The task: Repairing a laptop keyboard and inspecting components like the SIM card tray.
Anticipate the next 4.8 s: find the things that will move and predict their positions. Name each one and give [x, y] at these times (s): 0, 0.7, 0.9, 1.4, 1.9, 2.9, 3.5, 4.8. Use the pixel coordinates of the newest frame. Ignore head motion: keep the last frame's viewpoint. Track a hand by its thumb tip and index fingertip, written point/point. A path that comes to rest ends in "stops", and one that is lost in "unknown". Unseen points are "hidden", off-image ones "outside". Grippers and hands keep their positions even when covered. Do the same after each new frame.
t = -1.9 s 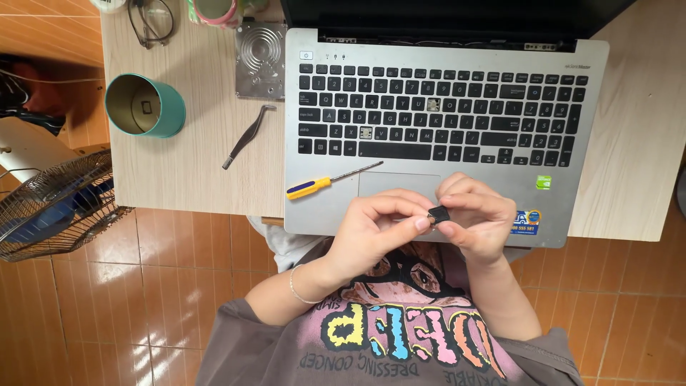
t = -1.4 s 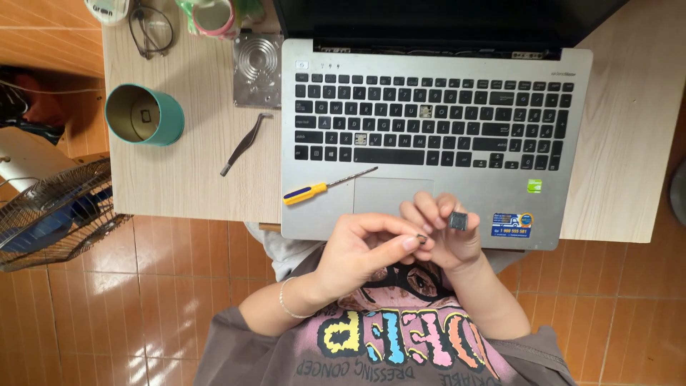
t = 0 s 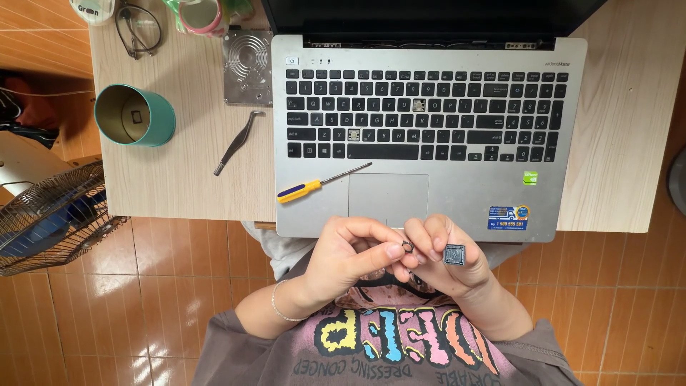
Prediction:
black square keycap: [454, 254] [456, 276] [455, 271] [431, 248] [426, 243] [426, 232] [428, 220] hidden
small inner key hinge clip: [407, 247] [411, 255] [417, 262] hidden hidden hidden hidden [391, 196]
left hand: [394, 249]/[403, 249] [397, 256]/[406, 255] [404, 264]/[412, 265] [420, 263]/[421, 264] [415, 256]/[411, 258] [418, 241]/[412, 229] [422, 220]/[424, 220] [405, 171]/[419, 161]
right hand: [476, 255]/[442, 251] [470, 300]/[457, 268] [469, 294]/[454, 263] [448, 271]/[434, 243] [446, 263]/[426, 232] [439, 251]/[427, 224] [435, 235]/[429, 210] [442, 188]/[449, 164]

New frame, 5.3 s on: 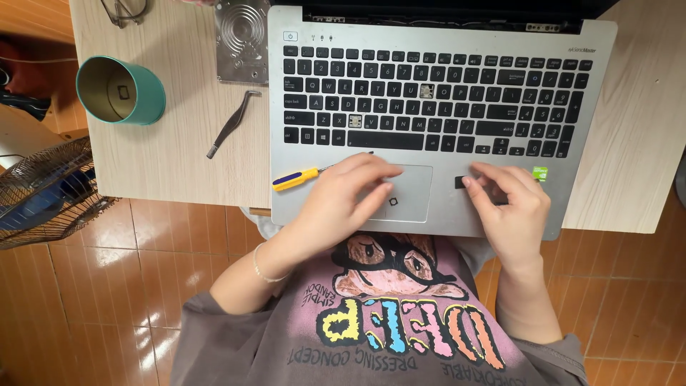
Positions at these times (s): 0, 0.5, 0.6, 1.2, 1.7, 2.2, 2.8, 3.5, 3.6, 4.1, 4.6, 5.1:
small inner key hinge clip: [393, 200] hidden hidden hidden [397, 201] [420, 214] [457, 236] [449, 243] [443, 238] [453, 247] [462, 259] [465, 254]
black outer key hinge frame: hidden [387, 165] [387, 166] [432, 153] [466, 170] [464, 195] [462, 229] [464, 244] [464, 246] [457, 243] [465, 255] [466, 250]
left hand: [389, 193]/[399, 171] [398, 208]/[395, 198] [398, 206]/[393, 197] [397, 207]/[393, 200] [394, 208]/[391, 197] [411, 221]/[413, 215] [442, 236]/[445, 234] [433, 242]/[436, 241] [429, 237]/[433, 237] [439, 253]/[445, 243] [445, 263]/[451, 253] [448, 263]/[451, 259]
right hand: [467, 181]/[476, 167] [402, 170]/[401, 155] [398, 171]/[394, 156] [444, 155]/[439, 148] [481, 172]/[475, 175] [480, 195]/[472, 200] [480, 226]/[476, 234] [480, 244]/[476, 231] [476, 246]/[482, 230] [455, 245]/[468, 249] [457, 268]/[465, 236] [459, 264]/[471, 239]

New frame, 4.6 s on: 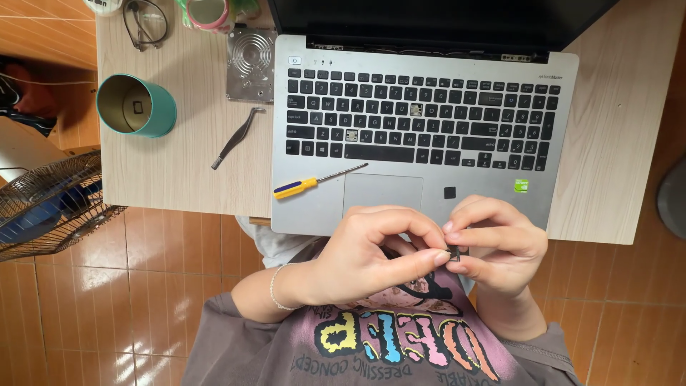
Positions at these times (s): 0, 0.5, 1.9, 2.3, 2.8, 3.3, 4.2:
small inner key hinge clip: [451, 253] [454, 250] [450, 234] [452, 232] [448, 230] [446, 224] [439, 212]
black outer key hinge frame: [454, 253] [455, 246] [452, 234] [455, 231] [450, 229] [448, 224] [442, 212]
left hand: [436, 256]/[441, 249] [438, 256]/[441, 253] [438, 245]/[439, 242] [437, 242]/[442, 236] [437, 239]/[436, 232] [425, 225]/[416, 207] [435, 219]/[390, 229]
right hand: [448, 266]/[454, 235] [449, 261]/[459, 236] [454, 246]/[461, 237] [458, 242]/[459, 238] [451, 238]/[453, 236] [451, 230]/[453, 225] [437, 217]/[449, 216]

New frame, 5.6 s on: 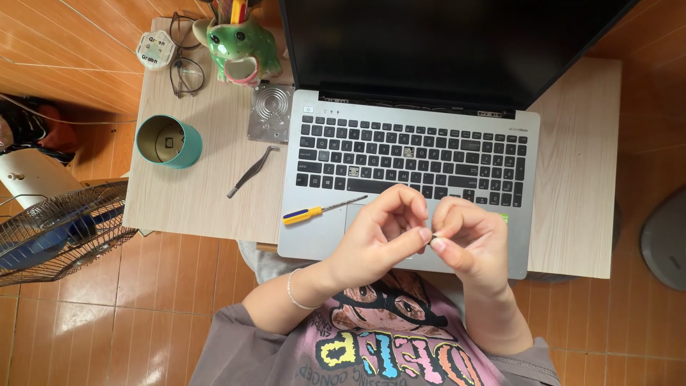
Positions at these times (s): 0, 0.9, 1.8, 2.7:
small inner key hinge clip: [432, 238] [431, 234] [416, 226] [422, 223]
black outer key hinge frame: [433, 238] [432, 234] [417, 226] [424, 223]
left hand: [425, 234]/[421, 218] [423, 239]/[420, 236] [409, 235]/[413, 224] [409, 233]/[414, 223]
right hand: [435, 242]/[443, 245] [441, 238]/[442, 246] [433, 231]/[424, 232] [428, 224]/[429, 225]

